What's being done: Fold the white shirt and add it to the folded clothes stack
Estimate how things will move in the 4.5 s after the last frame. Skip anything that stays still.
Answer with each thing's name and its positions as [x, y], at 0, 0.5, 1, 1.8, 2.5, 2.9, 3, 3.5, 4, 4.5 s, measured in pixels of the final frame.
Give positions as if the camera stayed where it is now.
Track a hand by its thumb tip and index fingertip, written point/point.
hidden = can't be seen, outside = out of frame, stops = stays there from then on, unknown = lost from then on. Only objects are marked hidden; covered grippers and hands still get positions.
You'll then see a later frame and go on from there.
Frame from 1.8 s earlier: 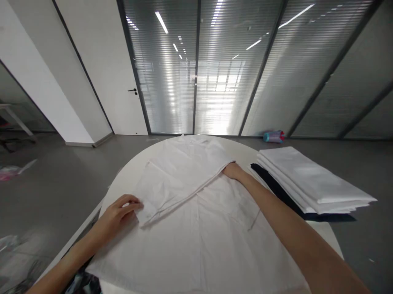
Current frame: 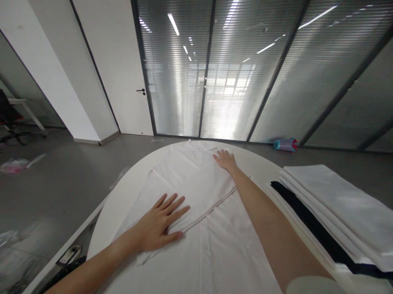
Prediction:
white shirt: [195, 217] [196, 218] [195, 214] [197, 219] [196, 222] [206, 238] [207, 241] [202, 239] [197, 234] [197, 235]
left hand: [181, 236]/[190, 208] [180, 242]/[193, 216] [180, 239]/[191, 213] stops
right hand: [214, 155]/[217, 151] [214, 148]/[215, 146] [204, 140]/[205, 140] [187, 153]/[189, 147] [208, 154]/[209, 147] [219, 175]/[219, 169] [223, 180]/[222, 173] [225, 173]/[219, 173] [213, 161]/[210, 162] [217, 161]/[214, 159]

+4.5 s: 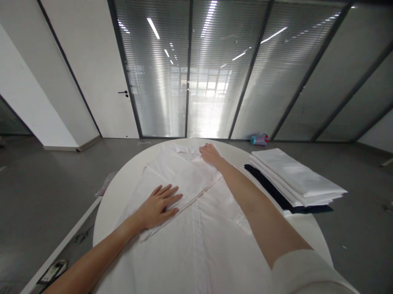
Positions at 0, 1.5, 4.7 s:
white shirt: [190, 214] [193, 209] [172, 215]
left hand: [177, 211]/[182, 196] [300, 288]/[316, 288] [195, 269]/[185, 270]
right hand: [203, 154]/[200, 152] [249, 191]/[245, 186] [188, 148]/[191, 145]

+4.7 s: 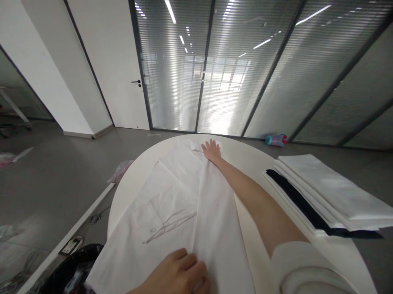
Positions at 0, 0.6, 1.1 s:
white shirt: [184, 216] [185, 215] [187, 235]
left hand: [214, 288]/[201, 284] outside [154, 168]/[159, 174]
right hand: [202, 145]/[206, 142] [195, 161]/[204, 154] [151, 210]/[148, 206]

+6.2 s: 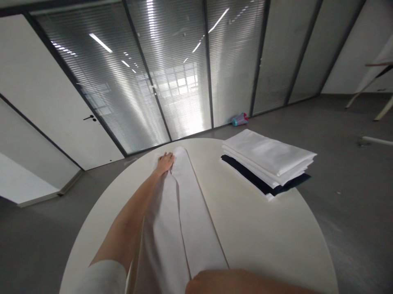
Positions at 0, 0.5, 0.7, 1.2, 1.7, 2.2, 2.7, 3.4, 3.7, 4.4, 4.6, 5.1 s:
white shirt: [177, 222] [179, 223] [180, 224] [182, 231] [179, 247] [187, 240] [187, 230] [187, 234] [188, 238] [188, 234] [187, 241] [184, 257]
left hand: [173, 156]/[172, 154] [180, 158]/[181, 155] [192, 169]/[191, 163] [198, 191]/[201, 183] [201, 236]/[207, 204] [184, 203]/[180, 184] [178, 182]/[176, 172] [173, 181]/[174, 174] [185, 195]/[181, 180] [183, 194]/[182, 182] [190, 214]/[192, 196] outside

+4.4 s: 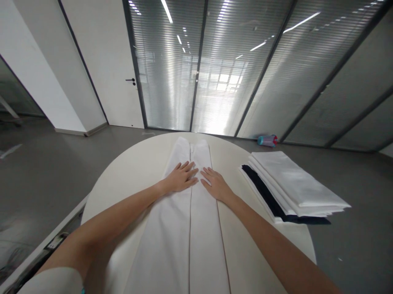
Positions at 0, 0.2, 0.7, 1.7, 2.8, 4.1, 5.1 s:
white shirt: [187, 214] [186, 219] [185, 227] [181, 229] [187, 190] [187, 187] [187, 186]
left hand: [197, 181]/[198, 171] [200, 199]/[204, 186] outside [126, 274]/[154, 270] [158, 208]/[154, 213] [186, 207]/[186, 187] [195, 234]/[196, 205]
right hand: [201, 181]/[200, 172] [201, 180]/[200, 172] [201, 179]/[199, 173] [230, 290]/[209, 275] [217, 215]/[217, 219] [196, 200]/[196, 189] [208, 194]/[208, 193]

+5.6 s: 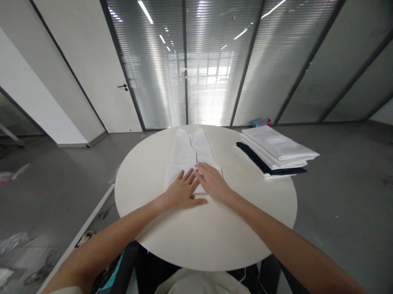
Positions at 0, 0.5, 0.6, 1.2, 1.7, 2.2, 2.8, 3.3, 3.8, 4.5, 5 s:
white shirt: [193, 162] [194, 163] [193, 162] [194, 164] [194, 163] [194, 163] [194, 163] [195, 162] [194, 161] [193, 170] [196, 179]
left hand: [207, 203]/[204, 175] [189, 186]/[190, 170] [188, 183]/[189, 169] [171, 187]/[163, 193] [174, 180]/[169, 181] [175, 176]/[169, 165] [178, 178]/[174, 165] [190, 176]/[192, 167] [197, 181]/[199, 168] [187, 183]/[188, 169] [182, 139]/[185, 135]
right hand: [198, 172]/[196, 166] [191, 184]/[195, 170] [193, 181]/[196, 168] [216, 184]/[230, 191] [219, 176]/[222, 180] [222, 178]/[220, 172] [222, 175]/[216, 175] [220, 178]/[216, 178] [196, 176]/[197, 164] [195, 189]/[199, 174] [204, 136]/[201, 133]

